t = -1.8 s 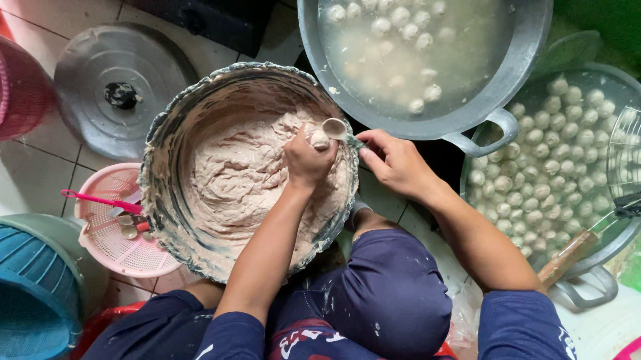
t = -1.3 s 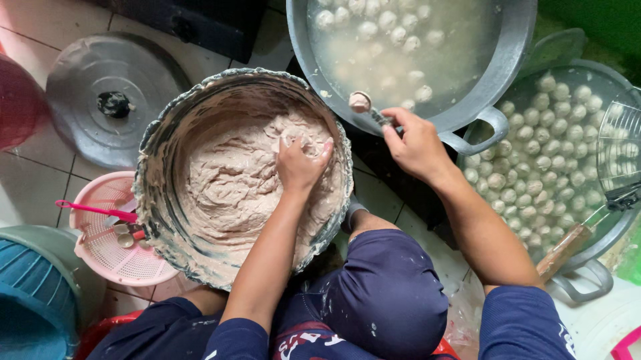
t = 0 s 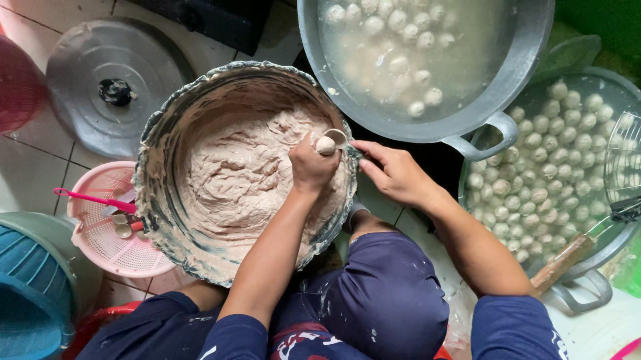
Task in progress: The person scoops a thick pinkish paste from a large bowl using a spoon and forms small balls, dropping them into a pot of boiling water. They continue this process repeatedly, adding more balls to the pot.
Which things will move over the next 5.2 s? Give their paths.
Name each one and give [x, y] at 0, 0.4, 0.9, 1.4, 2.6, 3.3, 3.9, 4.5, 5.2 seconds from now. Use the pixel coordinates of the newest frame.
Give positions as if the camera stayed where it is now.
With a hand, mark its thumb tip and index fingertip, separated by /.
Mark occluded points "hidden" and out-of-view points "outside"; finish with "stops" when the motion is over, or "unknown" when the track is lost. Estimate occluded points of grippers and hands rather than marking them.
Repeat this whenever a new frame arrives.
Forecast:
small metal spoon with teal handle: [344, 143] [369, 115] [345, 142] [396, 101] [346, 137] [393, 99] [359, 123] [339, 141] [424, 67]
pinkish meatball: [324, 145] [357, 101] hidden hidden hidden hidden hidden hidden hidden
pinkish meatball: hidden hidden [322, 145] [386, 86] hidden hidden hidden hidden hidden
pinkish meatball: hidden hidden hidden hidden [321, 142] [390, 80] hidden hidden hidden
pinkish meatball: hidden hidden hidden hidden hidden hidden [348, 110] [377, 81] hidden
left hand: [339, 141]/[327, 136] [332, 139]/[314, 138] [336, 139]/[325, 135] [260, 160]/[230, 145] [338, 138]/[323, 136] [335, 135]/[322, 133] [333, 145]/[315, 134] [333, 135]/[322, 135] [244, 203]/[215, 205]
right hand: [363, 163]/[354, 143] [379, 136]/[373, 114] [365, 158]/[355, 139] [400, 118]/[400, 95] [366, 158]/[357, 136] [401, 123]/[400, 104] [373, 138]/[364, 120] [356, 156]/[349, 141] [427, 89]/[437, 68]

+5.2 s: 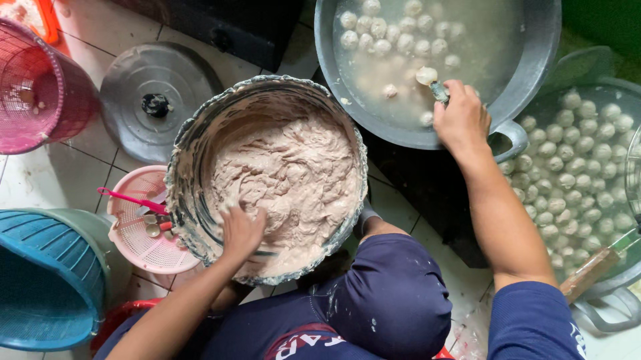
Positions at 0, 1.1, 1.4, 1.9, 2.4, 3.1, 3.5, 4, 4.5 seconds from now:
small metal spoon with teal handle: [434, 84] [337, 161] [346, 151] [382, 94] [378, 114] [398, 101] [400, 102] [405, 102] [345, 147]
pinkish meatball: hidden [323, 158] [333, 143] hidden hidden hidden hidden hidden hidden
left hand: [263, 211]/[236, 212] [335, 155]/[329, 154] [332, 154]/[313, 164] [274, 160]/[269, 161] [232, 187]/[223, 187] [284, 192]/[275, 185] [265, 199]/[249, 185] [291, 169]/[274, 165] [329, 148]/[317, 154]
right hand: [437, 104]/[447, 84] [352, 175]/[346, 158] [359, 164]/[351, 157] [389, 114]/[393, 97] [385, 129]/[387, 111] [399, 125]/[407, 102] [397, 126]/[407, 101] [413, 121]/[416, 99] [364, 162]/[360, 144]

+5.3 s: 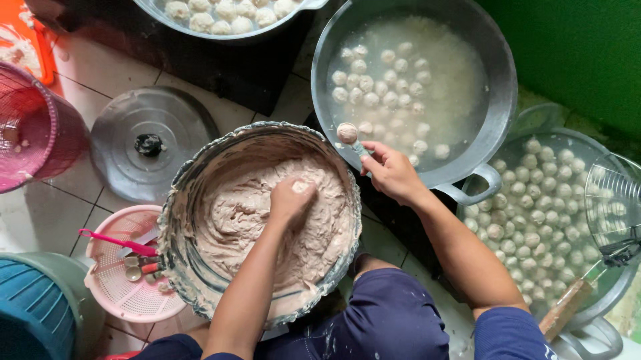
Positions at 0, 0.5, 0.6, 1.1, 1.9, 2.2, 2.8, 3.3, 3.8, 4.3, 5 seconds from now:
small metal spoon with teal handle: [356, 144] [373, 144] [380, 130] [402, 112] [341, 167] [332, 173] [340, 160] [343, 157] [329, 175] [353, 137] [329, 184]
pinkish meatball: hidden hidden hidden hidden hidden hidden [311, 171] [331, 146] hidden hidden hidden
pinkish meatball: hidden hidden hidden hidden hidden hidden hidden hidden [311, 177] [343, 123] hidden
left hand: [312, 185]/[303, 180] [287, 173]/[286, 182] [282, 170]/[279, 183] [278, 181]/[268, 179] [326, 165]/[314, 167] [331, 166]/[324, 162] [327, 166]/[311, 172] [327, 176]/[306, 177] [324, 169]/[311, 173] [322, 183]/[304, 178] [324, 179]/[313, 174]
right hand: [363, 161]/[356, 149] [377, 159]/[378, 141] [382, 148]/[386, 129] [394, 136]/[405, 118] [361, 183]/[354, 168] [351, 189]/[340, 172] [361, 176]/[353, 158] [356, 173]/[345, 154] [348, 190]/[337, 173] [361, 154]/[355, 137] [344, 195]/[330, 184]

